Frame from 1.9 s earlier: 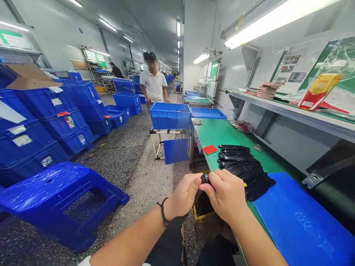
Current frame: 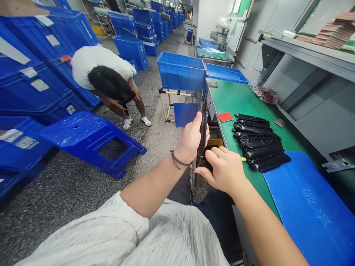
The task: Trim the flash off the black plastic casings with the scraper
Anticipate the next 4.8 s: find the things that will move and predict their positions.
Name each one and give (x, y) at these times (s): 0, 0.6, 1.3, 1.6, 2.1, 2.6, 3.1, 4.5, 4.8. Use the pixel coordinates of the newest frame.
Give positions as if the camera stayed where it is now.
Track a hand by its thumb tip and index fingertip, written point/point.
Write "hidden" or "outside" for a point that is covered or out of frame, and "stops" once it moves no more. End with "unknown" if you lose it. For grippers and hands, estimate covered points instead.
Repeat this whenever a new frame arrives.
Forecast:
yellow-handled scraper: (242, 159) (236, 161) (217, 158) (216, 159) (212, 156) (211, 158) (255, 157) (266, 151) (266, 150)
black plastic casing: (201, 148) (190, 137) (202, 137) (203, 146) (201, 150) (204, 151) (208, 151) (207, 173) (208, 173)
left hand: (199, 106)/(201, 131) (178, 103)/(185, 120) (182, 114)/(188, 120) (206, 138)/(200, 149) (202, 137)/(196, 149) (206, 138)/(200, 150) (211, 135)/(202, 152) (228, 169)/(204, 175) (229, 167)/(205, 173)
right hand: (193, 167)/(209, 164) (189, 167)/(205, 167) (208, 152)/(209, 155) (206, 157)/(208, 155) (197, 169)/(212, 162) (201, 162)/(218, 165) (205, 162)/(222, 169) (212, 168)/(232, 164) (212, 165)/(234, 166)

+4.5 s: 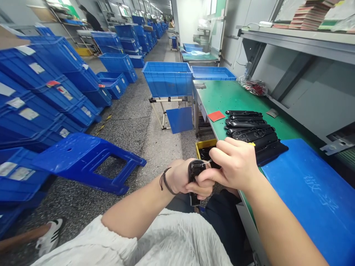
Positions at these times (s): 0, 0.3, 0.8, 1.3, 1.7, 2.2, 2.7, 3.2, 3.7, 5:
yellow-handled scraper: (252, 145) (252, 143) (216, 145) (258, 152) (259, 149) (222, 151) (224, 164) (214, 148) (256, 144) hidden
black plastic casing: (194, 177) (196, 178) (198, 150) (203, 156) (205, 155) (206, 152) (206, 148) (207, 151) (207, 152) hidden
left hand: (216, 170)/(193, 180) (217, 168)/(194, 178) (195, 145)/(195, 162) (202, 149)/(193, 163) (206, 144)/(195, 164) (203, 144)/(192, 161) (204, 141)/(195, 158) (206, 141)/(200, 164) (207, 150)/(201, 167) unknown
right hand: (196, 172)/(221, 164) (197, 169)/(223, 165) (211, 154)/(215, 149) (196, 161)/(217, 162) (200, 161)/(223, 167) (211, 155)/(214, 147) (216, 154)/(220, 161) (206, 156)/(220, 153) (204, 154)/(223, 158) outside

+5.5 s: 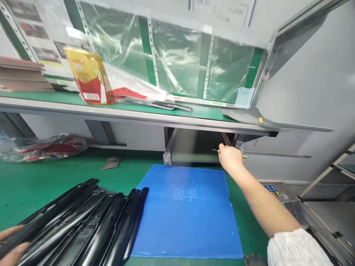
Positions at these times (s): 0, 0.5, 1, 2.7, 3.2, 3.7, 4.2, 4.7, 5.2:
yellow-handled scraper: (229, 153) outside hidden hidden outside outside hidden hidden hidden
right hand: (217, 151)/(220, 150) outside unknown

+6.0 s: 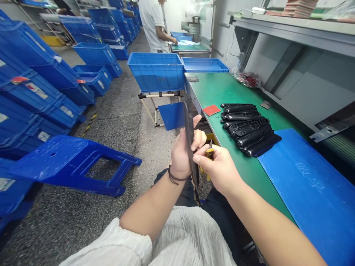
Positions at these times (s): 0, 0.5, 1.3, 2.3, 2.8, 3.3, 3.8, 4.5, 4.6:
yellow-handled scraper: (210, 150) (219, 145) (217, 155) (237, 155) (251, 153) (217, 149) (260, 147) (240, 153) (238, 153)
black plastic casing: (191, 143) (182, 138) (196, 141) (194, 163) (200, 158) (195, 163) (206, 158) (195, 157) (194, 154)
left hand: (185, 124)/(202, 117) (170, 119)/(184, 112) (183, 134)/(180, 124) (193, 158)/(195, 160) (194, 147)/(198, 159) (196, 149)/(197, 162) (205, 152)/(204, 168) (192, 128)/(197, 150) (189, 126)/(196, 148)
right hand: (192, 156)/(198, 159) (203, 146)/(210, 153) (201, 154)/(206, 161) (186, 179)/(203, 167) (195, 166)/(210, 160) (205, 158)/(215, 151) (204, 157)/(222, 159) (189, 166)/(205, 161) (189, 166)/(204, 162)

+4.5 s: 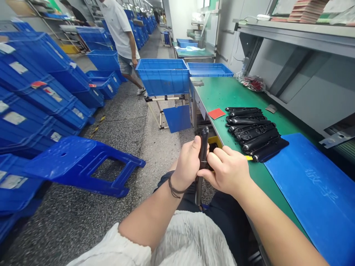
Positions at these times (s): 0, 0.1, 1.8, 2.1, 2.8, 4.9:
yellow-handled scraper: (247, 158) (246, 158) (254, 167) (258, 141) (321, 139) hidden
black plastic casing: (202, 161) (201, 159) (180, 145) (200, 138) (255, 112) (245, 110)
left hand: (199, 132)/(203, 154) (197, 130)/(202, 152) (166, 120)/(175, 130) (208, 130)/(210, 127) (263, 115)/(265, 111) unknown
right hand: (196, 171)/(211, 165) (195, 171)/(210, 166) (225, 162)/(211, 147) (259, 148)/(256, 142) (325, 145)/(311, 145) unknown

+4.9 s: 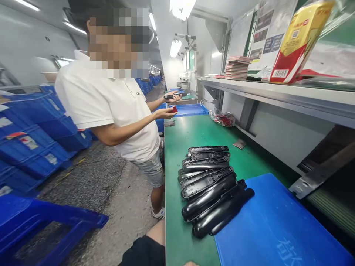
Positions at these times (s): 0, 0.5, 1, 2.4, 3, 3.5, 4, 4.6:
yellow-handled scraper: hidden hidden hidden outside outside (118, 239) outside outside
black plastic casing: hidden hidden hidden (69, 234) (47, 240) outside outside outside

